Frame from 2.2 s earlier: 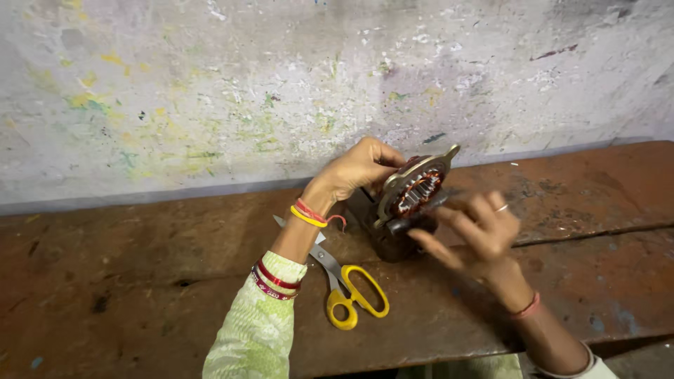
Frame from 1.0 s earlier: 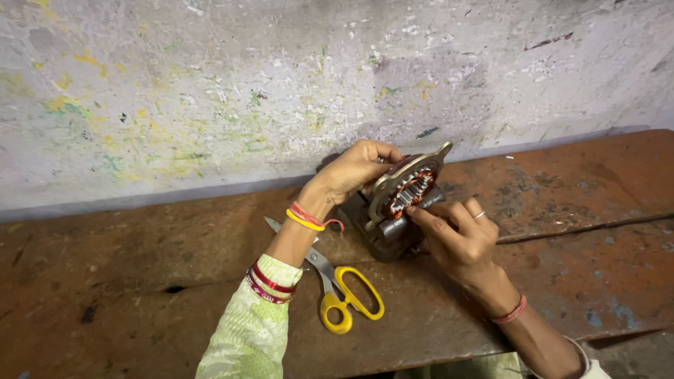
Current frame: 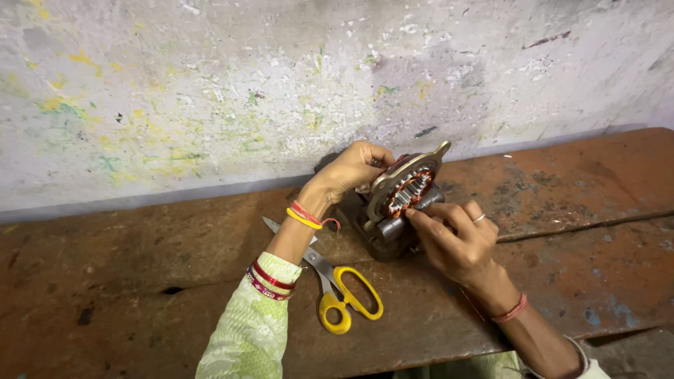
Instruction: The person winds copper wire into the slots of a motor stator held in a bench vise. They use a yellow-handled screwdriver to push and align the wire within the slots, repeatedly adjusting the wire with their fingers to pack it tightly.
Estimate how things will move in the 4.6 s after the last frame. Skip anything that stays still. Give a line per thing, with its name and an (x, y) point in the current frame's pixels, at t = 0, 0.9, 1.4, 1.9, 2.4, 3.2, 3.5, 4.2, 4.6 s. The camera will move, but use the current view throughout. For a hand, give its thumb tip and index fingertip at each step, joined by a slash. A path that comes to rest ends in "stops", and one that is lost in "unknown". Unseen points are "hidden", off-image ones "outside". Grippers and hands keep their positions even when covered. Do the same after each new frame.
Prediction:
left hand: (393, 179)/(401, 176) (385, 170)/(377, 184) (382, 176)/(388, 174) (385, 172)/(396, 163) (382, 176)/(390, 166) (394, 184)/(406, 170) (394, 185)/(408, 170) (379, 159)/(388, 153) (393, 162)/(398, 156)
right hand: (420, 215)/(411, 207) (418, 216)/(412, 204) (414, 215)/(415, 196) (416, 216)/(415, 205) (413, 214)/(418, 204) (417, 215)/(429, 196) (414, 221)/(421, 198) (416, 215)/(421, 205) (416, 215)/(420, 204)

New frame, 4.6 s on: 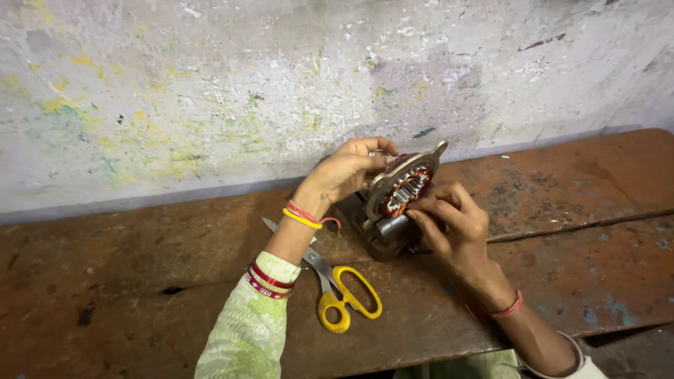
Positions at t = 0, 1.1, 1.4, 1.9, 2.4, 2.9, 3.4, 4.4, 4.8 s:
left hand: (390, 161)/(395, 155) (376, 187)/(398, 165) (375, 188)/(395, 167) (390, 185)/(405, 171) (387, 189)/(406, 175) stops

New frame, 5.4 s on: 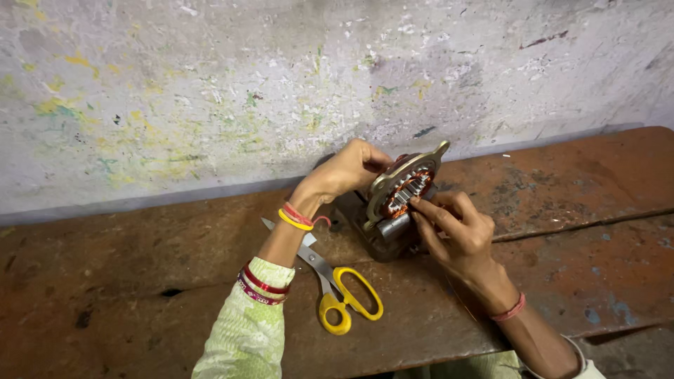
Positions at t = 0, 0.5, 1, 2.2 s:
left hand: (387, 185)/(404, 174) (383, 186)/(398, 177) (376, 185)/(397, 177) (382, 179)/(386, 181)

